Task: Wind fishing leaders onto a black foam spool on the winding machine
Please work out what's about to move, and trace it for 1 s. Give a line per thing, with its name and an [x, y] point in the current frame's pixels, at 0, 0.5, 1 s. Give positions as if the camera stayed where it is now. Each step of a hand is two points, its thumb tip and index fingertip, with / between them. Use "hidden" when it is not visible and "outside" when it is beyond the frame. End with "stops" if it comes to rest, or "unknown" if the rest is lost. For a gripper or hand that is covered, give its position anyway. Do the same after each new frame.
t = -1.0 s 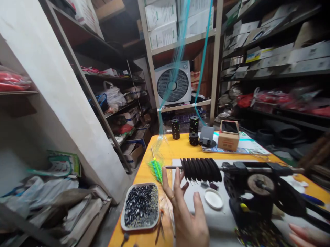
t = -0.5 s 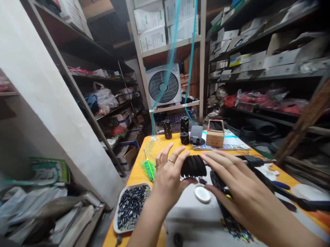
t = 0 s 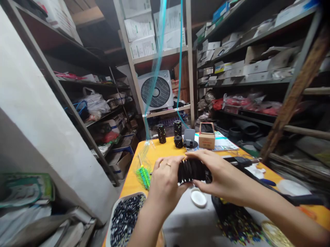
left hand: [189, 180]/[186, 159] [186, 178]/[187, 163] [179, 184]/[178, 163]
right hand: [196, 178]/[187, 157] [283, 151]/[272, 140] [197, 183]/[185, 160]

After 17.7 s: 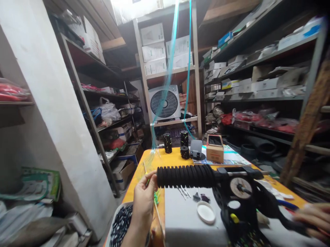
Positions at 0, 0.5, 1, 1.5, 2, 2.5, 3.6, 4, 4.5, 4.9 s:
black ribbed foam spool: [186, 176] [186, 177] [184, 175] [193, 175] [191, 176] [191, 175] [186, 175] stops
blue-headed pin: hidden hidden hidden hidden hidden hidden outside [209, 164] stops
left hand: [156, 174]/[156, 171] [159, 170]/[159, 172] [155, 169]/[153, 162] [189, 194]/[180, 162] [185, 183]/[178, 173] [181, 182]/[177, 172] [159, 162]/[160, 158] [157, 171]/[157, 173] stops

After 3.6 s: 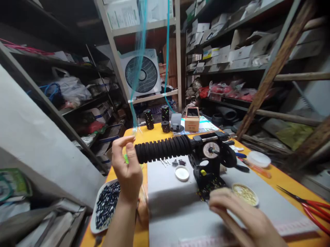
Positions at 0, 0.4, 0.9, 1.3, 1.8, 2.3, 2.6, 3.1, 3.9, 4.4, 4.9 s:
blue-headed pin: [209, 202] [186, 135] [185, 135] [185, 137] [183, 137] [187, 141] stops
red-headed pin: hidden hidden hidden hidden hidden [220, 203] [220, 189] [181, 138] [183, 142] stops
yellow-headed pin: hidden hidden hidden hidden hidden hidden hidden hidden hidden [213, 205] [180, 137]
left hand: [132, 141]/[135, 136] [133, 150]/[134, 152] stops
right hand: [217, 205]/[211, 205] [191, 134]/[188, 133] [192, 137]/[189, 138] [195, 142]/[188, 143] [196, 148]/[184, 145] [222, 203]/[224, 204] [225, 191]/[218, 188] [185, 138]/[184, 140] [203, 166]/[191, 161] [215, 204]/[215, 205] [184, 139]/[181, 140]

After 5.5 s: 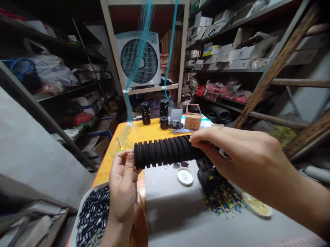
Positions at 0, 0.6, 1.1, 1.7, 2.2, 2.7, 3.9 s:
white-headed pin: hidden hidden [206, 193] [186, 138] [185, 141] [183, 143] [187, 144]
right hand: [200, 142]/[195, 144] [215, 206]/[211, 214] [219, 197]/[208, 203] [193, 138]/[189, 142] [193, 140]/[189, 142] [193, 143]/[188, 145] [231, 184]/[228, 186]

